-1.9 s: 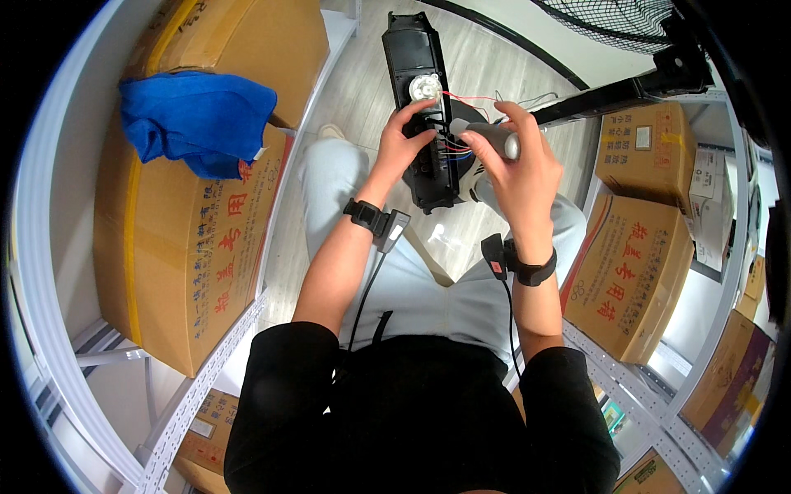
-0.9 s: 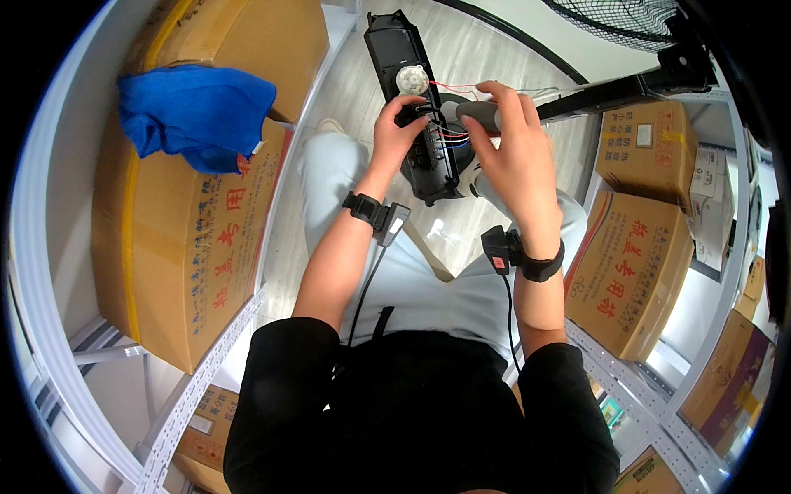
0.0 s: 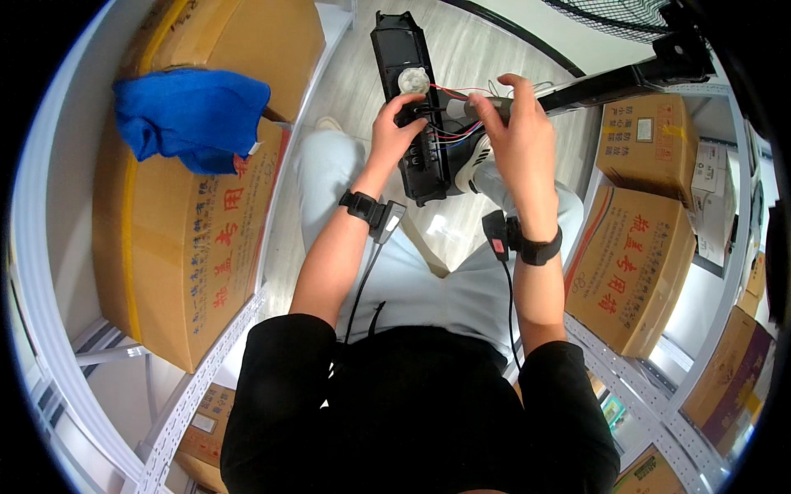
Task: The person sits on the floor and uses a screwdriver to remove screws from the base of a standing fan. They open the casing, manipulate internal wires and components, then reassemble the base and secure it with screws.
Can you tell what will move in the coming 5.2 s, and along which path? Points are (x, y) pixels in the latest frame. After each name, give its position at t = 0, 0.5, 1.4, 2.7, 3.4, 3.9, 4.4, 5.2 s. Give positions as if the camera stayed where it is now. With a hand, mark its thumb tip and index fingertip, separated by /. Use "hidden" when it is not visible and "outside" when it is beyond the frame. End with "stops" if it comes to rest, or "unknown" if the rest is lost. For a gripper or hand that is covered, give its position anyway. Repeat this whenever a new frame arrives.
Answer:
right hand: (475, 102)/(502, 81) (493, 114)/(506, 83) (483, 97)/(502, 85) (479, 117)/(496, 98) (494, 113)/(507, 98) (494, 111)/(509, 101) (485, 112)/(510, 99) (483, 122)/(509, 101)

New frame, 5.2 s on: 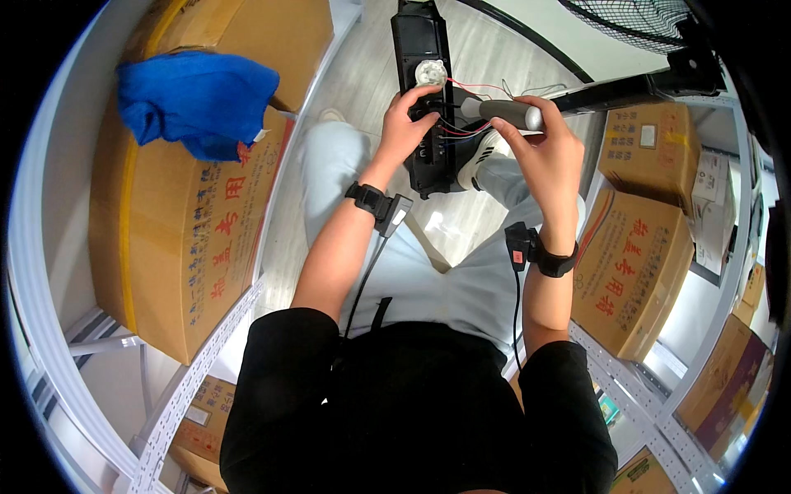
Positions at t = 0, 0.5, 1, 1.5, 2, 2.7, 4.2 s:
gray-handled screwdriver: (488, 110) (503, 74) (512, 100) (510, 117) (510, 119) (511, 121) (517, 122)
left hand: (436, 116)/(435, 90) (443, 119)/(444, 95) (441, 108)/(432, 91) (434, 103)/(431, 94) (429, 99)/(430, 94) stops
right hand: (496, 119)/(522, 100) (505, 88)/(532, 75) (522, 115)/(548, 100) (523, 131)/(547, 114) (526, 132)/(547, 118) (526, 136)/(548, 122) (533, 138)/(554, 124)

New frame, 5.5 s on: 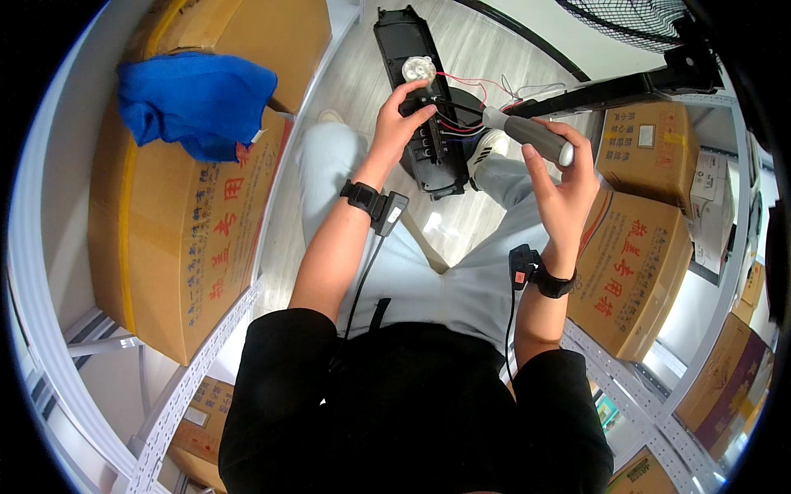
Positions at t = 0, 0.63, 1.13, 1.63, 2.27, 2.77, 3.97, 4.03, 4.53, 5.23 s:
gray-handled screwdriver: (512, 126) (507, 164) (497, 162) (485, 165) (485, 167) (493, 164) stops
black fan control panel casing: (420, 101) (410, 98) (409, 97) (409, 97) (407, 97) stops
left hand: (435, 108)/(429, 86) (431, 111)/(414, 75) stops
right hand: (525, 146)/(546, 123) (519, 180)/(536, 154) (502, 176)/(524, 155) (481, 180)/(505, 138) (499, 167)/(515, 134) (492, 173)/(508, 147) (496, 181)/(523, 161) (501, 179)/(526, 160) (500, 176)/(519, 153) (497, 177)/(522, 153)

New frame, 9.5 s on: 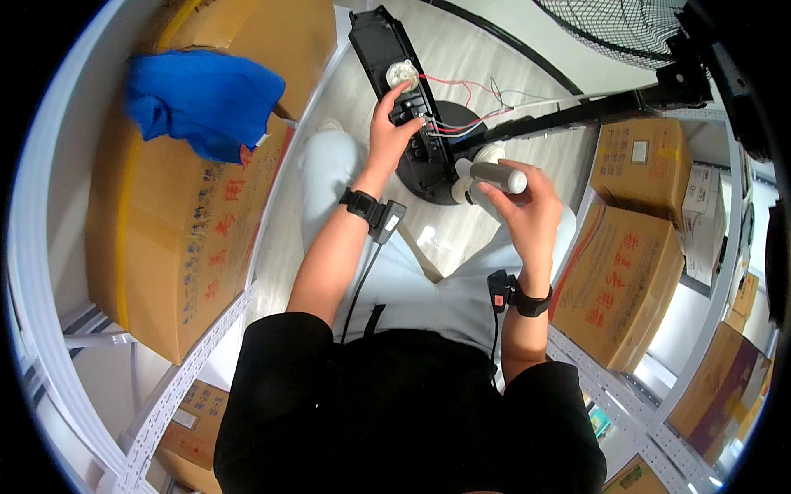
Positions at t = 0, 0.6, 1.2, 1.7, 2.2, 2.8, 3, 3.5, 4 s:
gray-handled screwdriver: (482, 172) (536, 175) (486, 100) (494, 143) (487, 144) (488, 142) (496, 144) (583, 182) (606, 148)
black fan control panel casing: (399, 99) (402, 111) (407, 95) (424, 85) (428, 83) (428, 77) (436, 79) (461, 97) (529, 69)
left hand: (423, 122)/(409, 84) (422, 126)/(400, 85) (427, 127)/(410, 77) (444, 121)/(426, 68) (441, 125)/(427, 76) (443, 114)/(435, 68) (454, 114)/(425, 52) (465, 124)/(456, 94) (513, 100)/(513, 74)
right hand: (480, 187)/(504, 162) (537, 182)/(557, 170) (467, 105)/(466, 97) (471, 142)/(470, 134) (460, 145)/(461, 144) (464, 139)/(466, 139) (474, 139)/(474, 135) (595, 156)/(597, 150) (620, 120)/(614, 111)

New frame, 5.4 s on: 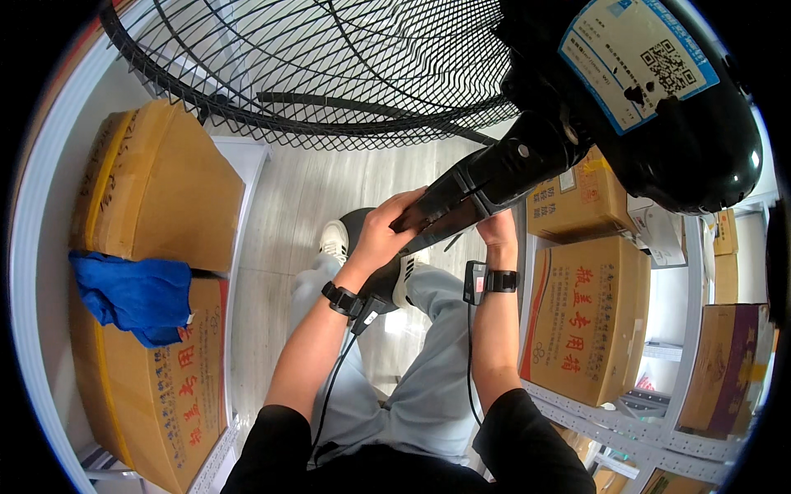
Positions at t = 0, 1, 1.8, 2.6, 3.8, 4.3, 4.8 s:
black fan control panel casing: (442, 198) (445, 196) (447, 176) (443, 168) (445, 172) (451, 184) (449, 188)
left hand: (415, 226)/(421, 190) (431, 232)/(423, 190) (423, 217)/(414, 175) (420, 211)/(413, 172) (425, 217)/(416, 178) (429, 221)/(424, 182) (426, 224)/(423, 189)
right hand: (481, 191)/(478, 179) (474, 191)/(466, 191) (461, 201)/(457, 196) (432, 216)/(420, 203) (436, 213)/(428, 203) (466, 192)/(464, 185) (500, 205)/(487, 200)

